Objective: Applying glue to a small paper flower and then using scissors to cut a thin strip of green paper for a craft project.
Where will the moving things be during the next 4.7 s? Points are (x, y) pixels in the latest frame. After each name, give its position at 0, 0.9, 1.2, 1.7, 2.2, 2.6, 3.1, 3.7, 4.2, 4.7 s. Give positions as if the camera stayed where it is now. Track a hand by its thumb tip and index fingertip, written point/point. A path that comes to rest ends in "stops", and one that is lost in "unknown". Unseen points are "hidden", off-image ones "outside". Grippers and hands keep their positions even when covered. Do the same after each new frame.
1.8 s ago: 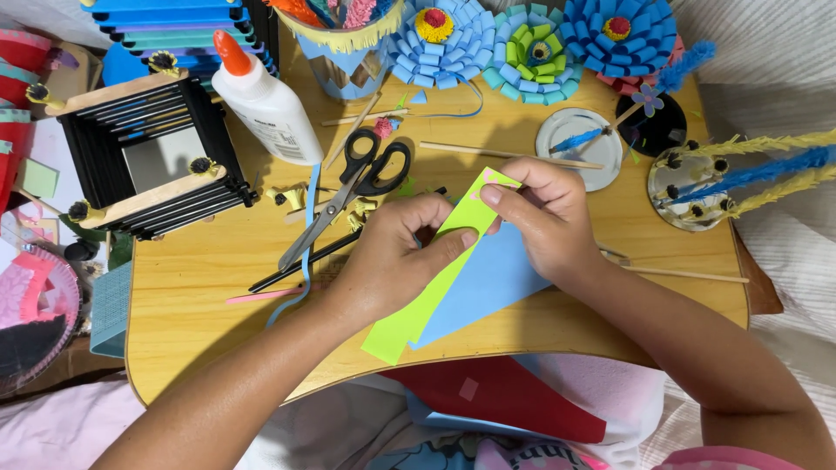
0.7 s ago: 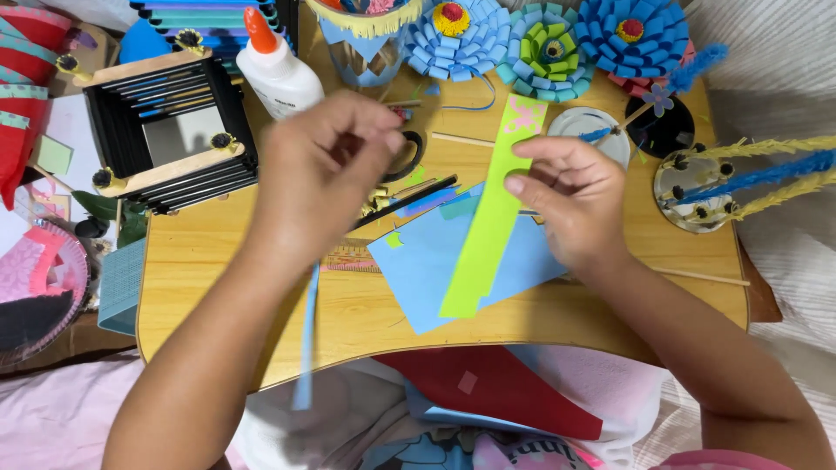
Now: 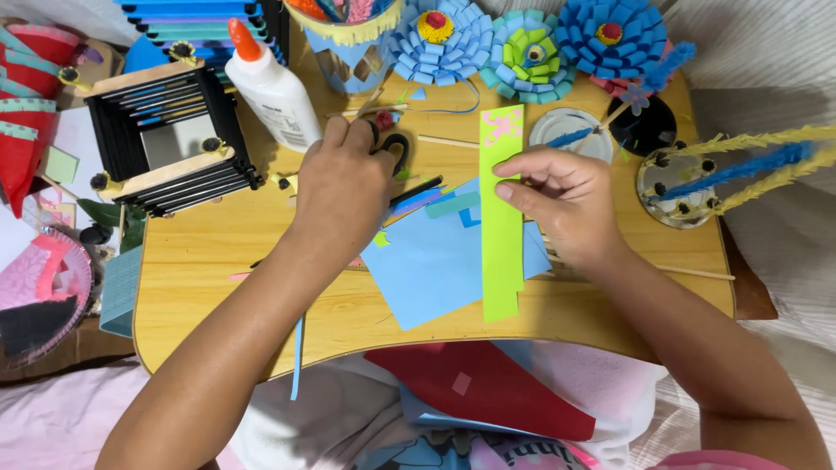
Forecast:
black-handled scissors: (389, 149) (539, 211) (552, 233) (542, 212) (510, 211) (444, 174) (453, 195) (457, 196) (458, 197) (451, 200)
long lime green paper strip: (502, 217) (479, 193) (469, 208) (473, 196) (481, 187) (524, 198) (534, 201) (525, 215) (524, 218) (532, 221)
left hand: (380, 178)/(382, 162) (515, 304)/(497, 299) (507, 312)/(506, 269) (527, 263)/(514, 237) (465, 260)/(482, 220) (404, 239)/(442, 165) (416, 254)/(448, 193) (421, 256)/(451, 190) (423, 259)/(452, 193) (409, 254)/(440, 189)
right hand: (499, 191)/(498, 169) (566, 166)/(492, 171) (580, 181)/(474, 185) (561, 153)/(482, 172) (600, 184)/(494, 182) (531, 180)/(531, 156) (529, 183)/(522, 158) (516, 194)/(507, 170) (516, 194)/(505, 169) (517, 196)/(501, 179)

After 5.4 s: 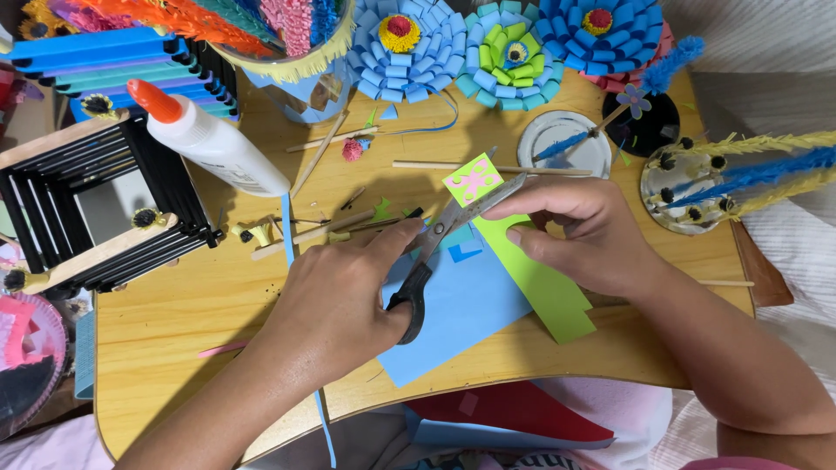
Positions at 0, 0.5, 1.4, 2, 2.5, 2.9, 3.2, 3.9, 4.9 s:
black-handled scissors: (434, 238) (432, 239) (432, 240) (431, 241) (433, 243) (435, 245) (437, 244) (436, 246) (432, 262)
long lime green paper strip: (530, 261) (531, 261) (533, 263) (532, 264) (533, 263) (528, 267) (527, 268) (539, 267) (534, 297)
left hand: (390, 306)/(417, 222) (394, 306)/(422, 225) (391, 311)/(425, 227) (383, 312)/(426, 232) (388, 312)/(430, 236) (391, 313)/(433, 237) (395, 312)/(434, 234) (387, 311)/(433, 239) (366, 318)/(424, 257)

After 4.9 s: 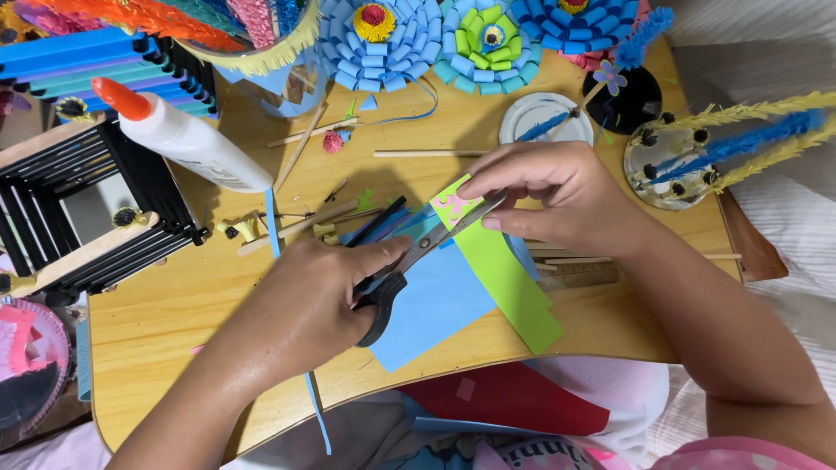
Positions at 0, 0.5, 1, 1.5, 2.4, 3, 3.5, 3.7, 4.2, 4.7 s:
black-handled scissors: (418, 249) (363, 220) (329, 178) (313, 166) (344, 164) (394, 191) (375, 191) (352, 191) (350, 208) (358, 209)
long lime green paper strip: (507, 274) (489, 272) stops
small green paper square with pink flower: (455, 202) (470, 154) (417, 180) (385, 196) (435, 133) (461, 108) (451, 103) (457, 83) (432, 110) (410, 134)
left hand: (354, 307)/(410, 244) (316, 285)/(365, 231) (375, 228)/(349, 167) (357, 218)/(339, 154) (366, 226)/(338, 158) (368, 266)/(385, 167) (348, 266)/(365, 165) (310, 275)/(346, 179) (291, 281)/(344, 195) (303, 276)/(352, 194)
right hand: (483, 221)/(463, 191) (495, 177)/(485, 146) (419, 186)/(426, 121) (385, 207)/(385, 155) (433, 153)/(431, 144) (461, 128)/(457, 123) (450, 124)/(448, 100) (453, 107)/(469, 38) (444, 141)/(427, 106) (429, 151)/(408, 133)

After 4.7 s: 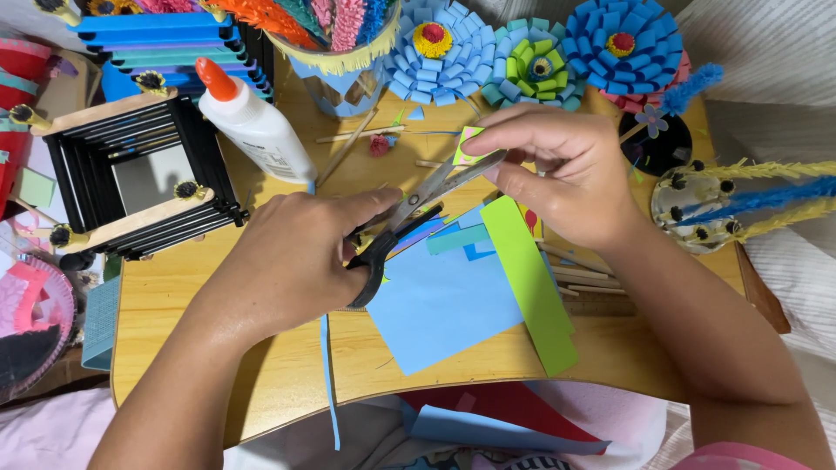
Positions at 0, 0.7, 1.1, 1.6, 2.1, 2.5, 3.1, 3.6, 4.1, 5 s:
black-handled scissors: (405, 210) (410, 214) (413, 215) (414, 216) (414, 217) (414, 218) (415, 217) (420, 220) (421, 218) (425, 197)
small green paper square with pink flower: (470, 146) (460, 158) (456, 163) (454, 168) (453, 171) (453, 171) (453, 168) (455, 172) (455, 172) (512, 102)
left hand: (345, 267)/(399, 195) (352, 274)/(405, 200) (357, 274)/(409, 199) (354, 274)/(407, 200) (356, 277)/(405, 197) (354, 277)/(407, 198) (353, 275)/(412, 200) (355, 276)/(420, 203) (361, 273)/(420, 203) (377, 266)/(423, 181)
right hand: (484, 164)/(470, 145) (478, 181)/(464, 159) (482, 184)/(460, 164) (474, 188)/(454, 166) (481, 191)/(454, 170) (473, 192)/(453, 172) (470, 194)/(457, 167) (478, 192)/(462, 175) (476, 192)/(460, 172) (505, 132)/(546, 47)

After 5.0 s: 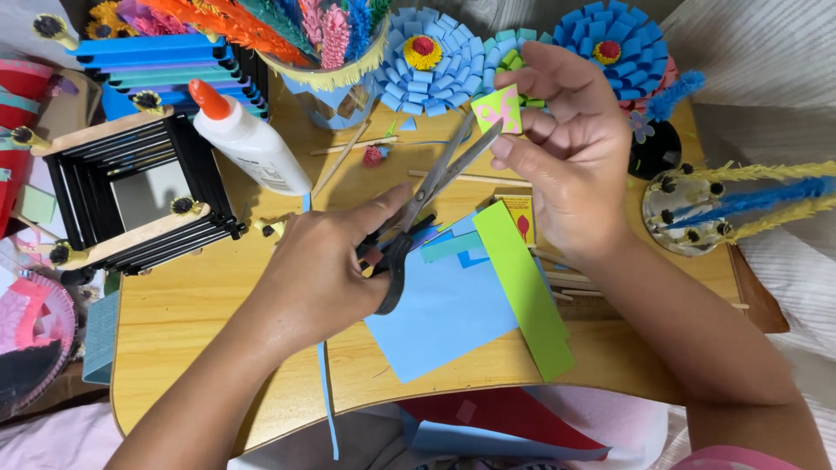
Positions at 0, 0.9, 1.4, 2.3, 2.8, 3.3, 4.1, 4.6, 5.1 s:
small green paper square with pink flower: (498, 111) (469, 143) (469, 142) (472, 146) (465, 151) (461, 155) (458, 157) (455, 155) (475, 129)
left hand: (371, 274)/(415, 189) (397, 271)/(422, 179) (402, 269)/(423, 180) (393, 276)/(418, 175) (394, 276)/(415, 174) (397, 278)/(416, 175) (390, 279)/(415, 178) stops
right hand: (492, 141)/(528, 58) (462, 169)/(510, 84) (463, 171)/(509, 82) (470, 158)/(507, 76) (465, 163)/(506, 77) (466, 165)/(500, 79) (465, 168)/(505, 70) (465, 165)/(500, 63) (474, 151)/(505, 59)

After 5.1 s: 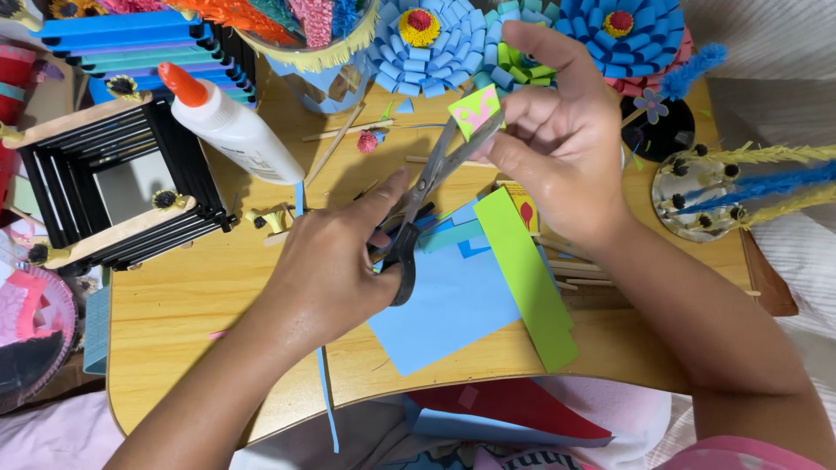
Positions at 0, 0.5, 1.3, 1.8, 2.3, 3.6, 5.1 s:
small green paper square with pink flower: (475, 112) (493, 100) (453, 137) (449, 142) (447, 142) (467, 158) (461, 169)
left hand: (387, 273)/(409, 170) (367, 277)/(399, 174) (392, 270)/(414, 159) (395, 269)/(416, 159) (396, 268)/(412, 158) (376, 269)/(401, 165) (382, 272)/(410, 170)
right hand: (474, 136)/(508, 33) (490, 130)/(515, 49) (457, 161)/(489, 62) (454, 164)/(497, 52) (447, 173)/(490, 53) (485, 176)/(464, 85) (479, 179)/(497, 25)

